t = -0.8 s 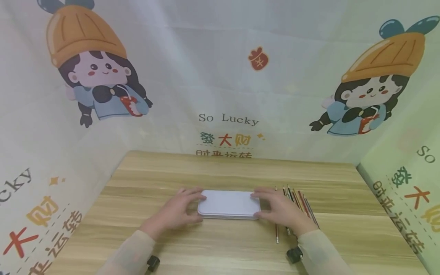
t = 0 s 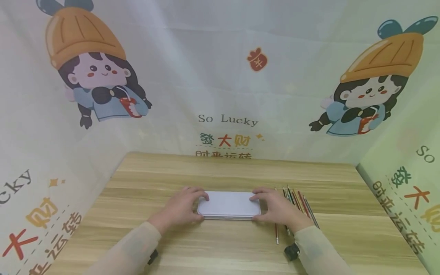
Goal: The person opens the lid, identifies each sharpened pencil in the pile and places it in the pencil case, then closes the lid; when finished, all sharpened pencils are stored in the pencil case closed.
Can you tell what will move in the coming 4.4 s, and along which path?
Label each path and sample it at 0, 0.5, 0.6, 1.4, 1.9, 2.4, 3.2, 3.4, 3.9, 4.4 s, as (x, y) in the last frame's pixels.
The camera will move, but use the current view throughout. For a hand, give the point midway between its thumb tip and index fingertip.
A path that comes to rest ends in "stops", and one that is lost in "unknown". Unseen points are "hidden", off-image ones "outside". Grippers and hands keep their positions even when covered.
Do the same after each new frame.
right hand: (244, 204) (245, 205) (245, 205) (245, 202) (245, 203) (244, 198) (246, 186) (247, 184) (252, 186) (252, 186)

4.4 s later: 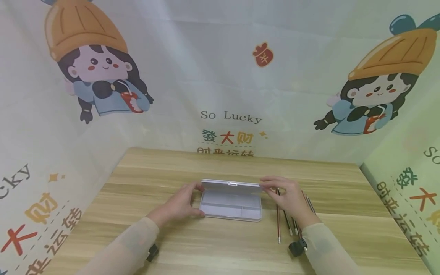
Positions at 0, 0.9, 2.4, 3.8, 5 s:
white hinged pencil case: (231, 201) (231, 194) stops
right hand: (254, 184) (252, 175) (256, 174) (288, 193) (300, 202)

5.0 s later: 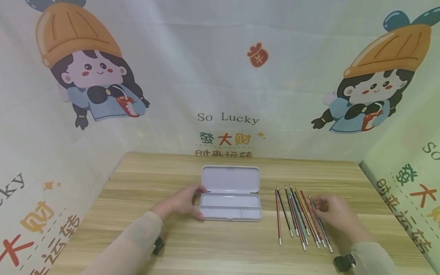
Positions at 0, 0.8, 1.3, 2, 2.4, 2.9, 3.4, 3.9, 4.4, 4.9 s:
blue striped pencil: (320, 222) (324, 220) (321, 214) (303, 206) (295, 205) (283, 202) (272, 200) (260, 199) (247, 199) (237, 200)
right hand: (300, 202) (302, 199) (295, 196) (279, 196) (271, 196) (260, 196) (249, 194) (238, 194) (227, 194) (218, 196)

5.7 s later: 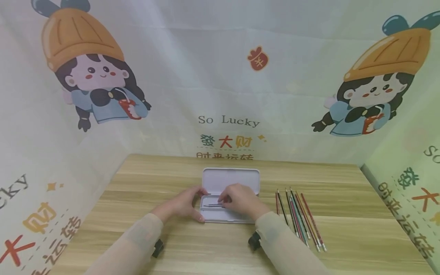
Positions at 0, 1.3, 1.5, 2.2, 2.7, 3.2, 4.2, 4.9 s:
black pencil: hidden hidden hidden (300, 213) (300, 213) (300, 211) (301, 207) (290, 201)
right hand: (216, 199) (264, 200) (270, 201) (282, 201) (286, 201) (286, 200) (286, 197) (276, 196)

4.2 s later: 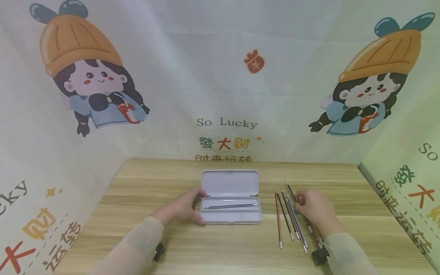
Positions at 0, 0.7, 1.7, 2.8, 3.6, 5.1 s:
black pencil: (300, 207) (289, 201) (270, 204) (238, 203) (231, 204) (231, 204)
right hand: (285, 197) (276, 197) (259, 199) (230, 198) (224, 199) (259, 200)

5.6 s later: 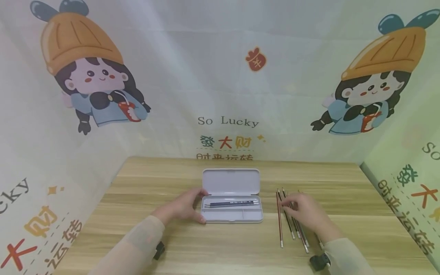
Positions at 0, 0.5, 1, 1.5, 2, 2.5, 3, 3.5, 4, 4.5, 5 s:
teal pencil: (299, 222) (299, 222) (299, 222) (301, 219) (303, 219) (303, 216) (291, 207) (277, 207) (260, 204) (246, 201) (236, 201)
right hand: (272, 202) (280, 202) (282, 201) (284, 199) (283, 199) (282, 197) (270, 199) (259, 200) (244, 198) (232, 197) (221, 196)

